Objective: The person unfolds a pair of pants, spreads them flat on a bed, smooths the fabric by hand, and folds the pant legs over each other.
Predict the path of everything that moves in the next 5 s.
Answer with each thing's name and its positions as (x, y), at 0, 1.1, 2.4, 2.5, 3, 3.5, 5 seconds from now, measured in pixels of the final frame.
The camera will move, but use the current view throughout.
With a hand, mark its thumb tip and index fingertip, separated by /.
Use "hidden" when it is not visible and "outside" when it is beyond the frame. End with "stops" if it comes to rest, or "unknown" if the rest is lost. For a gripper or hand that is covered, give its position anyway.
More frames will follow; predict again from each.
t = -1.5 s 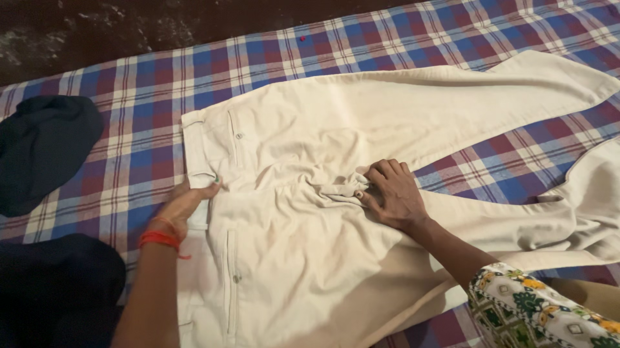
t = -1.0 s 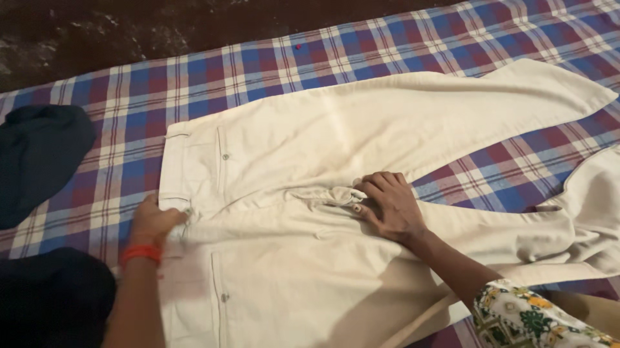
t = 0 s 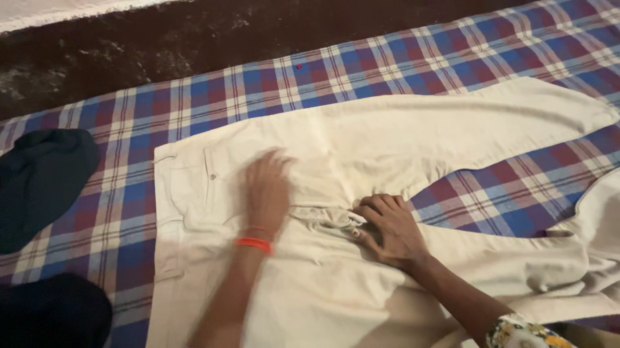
cream-colored pants: (349, 198) (390, 196) (382, 189) (380, 190) (397, 189) (399, 194) (405, 196)
left hand: (288, 183)/(293, 161) (367, 217)/(366, 207) (398, 214)/(389, 203) (399, 214)/(389, 200) (395, 209)/(386, 188) (393, 211)/(387, 190) (390, 222)/(393, 212)
right hand: (356, 235)/(356, 210) (406, 226)/(398, 198) (585, 123)/(591, 125) (589, 116)/(585, 122) (500, 152)/(486, 139) (576, 99)/(558, 97) (490, 188)/(484, 172)

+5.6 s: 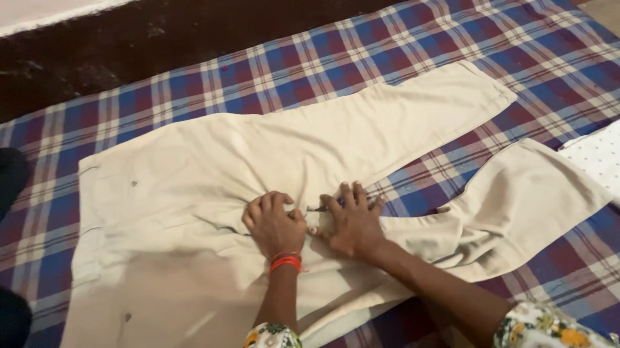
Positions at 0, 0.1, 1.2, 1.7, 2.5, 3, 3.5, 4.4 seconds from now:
cream-colored pants: (300, 189) (301, 191) (280, 211) (290, 209) (286, 212) (291, 210) (277, 212) (283, 213)
left hand: (291, 210)/(287, 201) (294, 214)/(289, 201) (220, 299)/(216, 256) (236, 293)/(241, 255) (201, 251)/(204, 243) (220, 278)/(217, 261) (203, 256)/(201, 231) (253, 307)/(260, 307)
right hand: (315, 233)/(327, 196) (308, 247)/(321, 203) (311, 270)/(299, 238) (363, 259)/(355, 226) (372, 208)/(372, 193) (387, 250)/(391, 203) (385, 217)/(391, 185) (367, 258)/(370, 254)

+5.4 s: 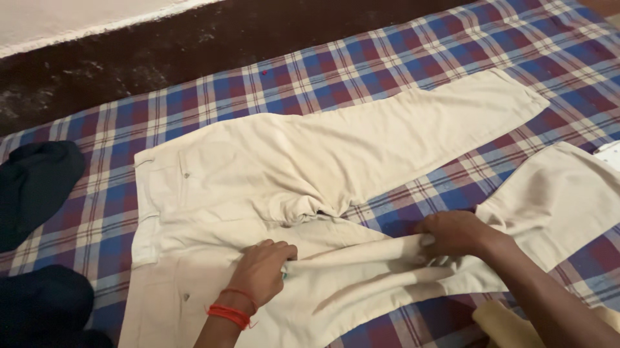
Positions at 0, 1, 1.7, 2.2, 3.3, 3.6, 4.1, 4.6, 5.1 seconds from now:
cream-colored pants: (334, 205) (329, 204) (327, 182) (335, 208) (329, 206) (343, 187) (283, 73) (321, 156) (315, 162)
left hand: (273, 270)/(291, 261) (298, 232)/(290, 204) (284, 216)/(296, 197) (264, 216)/(257, 200) (211, 236)/(201, 241) (138, 217)/(143, 206) (34, 139)/(18, 105) (185, 199)/(188, 202) (182, 215)/(133, 229)
right hand: (422, 252)/(417, 237) (365, 256)/(356, 239) (359, 232)/(364, 177) (381, 215)/(376, 203) (377, 222)/(366, 207) (404, 157)/(393, 144) (343, 36)/(344, 32) (349, 208)/(334, 196) (338, 225)/(316, 212)

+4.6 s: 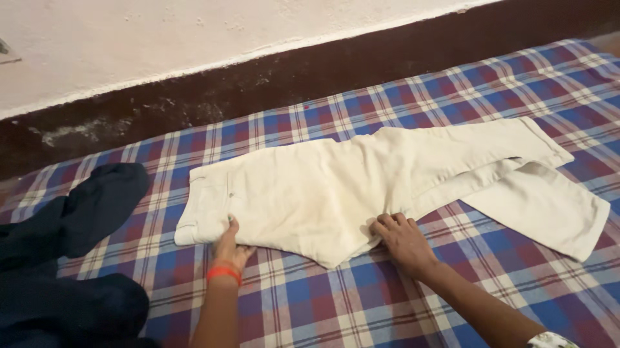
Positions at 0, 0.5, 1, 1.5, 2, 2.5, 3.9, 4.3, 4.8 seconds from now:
cream-colored pants: (363, 189) (358, 193) (366, 189) (366, 186) (367, 196) (367, 190) (384, 193) (381, 187) (379, 191)
left hand: (234, 220)/(234, 223) (230, 234)/(188, 244) (396, 249)/(371, 221) (353, 240)/(345, 226) (328, 245)/(316, 244) (332, 241)/(320, 240) (390, 265)/(379, 231) (388, 251)/(376, 229) (372, 242)/(371, 228)
right hand: (390, 240)/(376, 227) (380, 256)/(358, 242) (466, 284)/(436, 257) (540, 206)/(542, 181) (547, 214)/(542, 198) (561, 158)/(560, 153) (516, 203)/(512, 194) (569, 170)/(542, 177) (554, 160)/(566, 155)

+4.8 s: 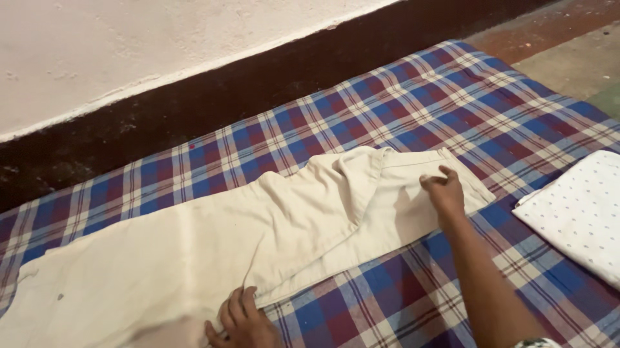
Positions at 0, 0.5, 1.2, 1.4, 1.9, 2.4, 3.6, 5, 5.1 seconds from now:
cream-colored pants: (257, 242) (258, 242) (253, 240) (257, 235) (257, 236) (253, 247) (225, 249) (257, 242) (258, 238)
left hand: (253, 305)/(249, 289) (251, 304)/(249, 288) (253, 310)/(250, 291) (255, 312)/(252, 293) (250, 321)/(246, 300) (245, 317)/(244, 300) (276, 295)/(265, 288) (274, 307)/(273, 297) (274, 311)/(273, 297)
right hand: (423, 178)/(436, 169) (364, 180)/(353, 201) (426, 141)/(402, 142) (446, 131)/(428, 132) (468, 150)/(462, 141) (463, 186)/(471, 191) (283, 273)/(272, 264) (471, 186)/(472, 199) (471, 181)/(472, 195)

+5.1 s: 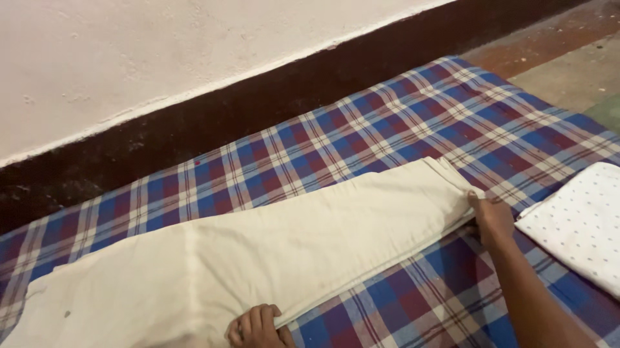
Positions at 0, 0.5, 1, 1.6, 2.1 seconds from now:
left hand: (279, 332)/(277, 317) (279, 334)/(277, 315) (280, 332)/(275, 314) (276, 336)/(265, 313) outside
right hand: (472, 197)/(475, 211) (464, 207)/(481, 206) (361, 241)/(364, 215) (280, 323)/(280, 287) (303, 344)/(294, 306)

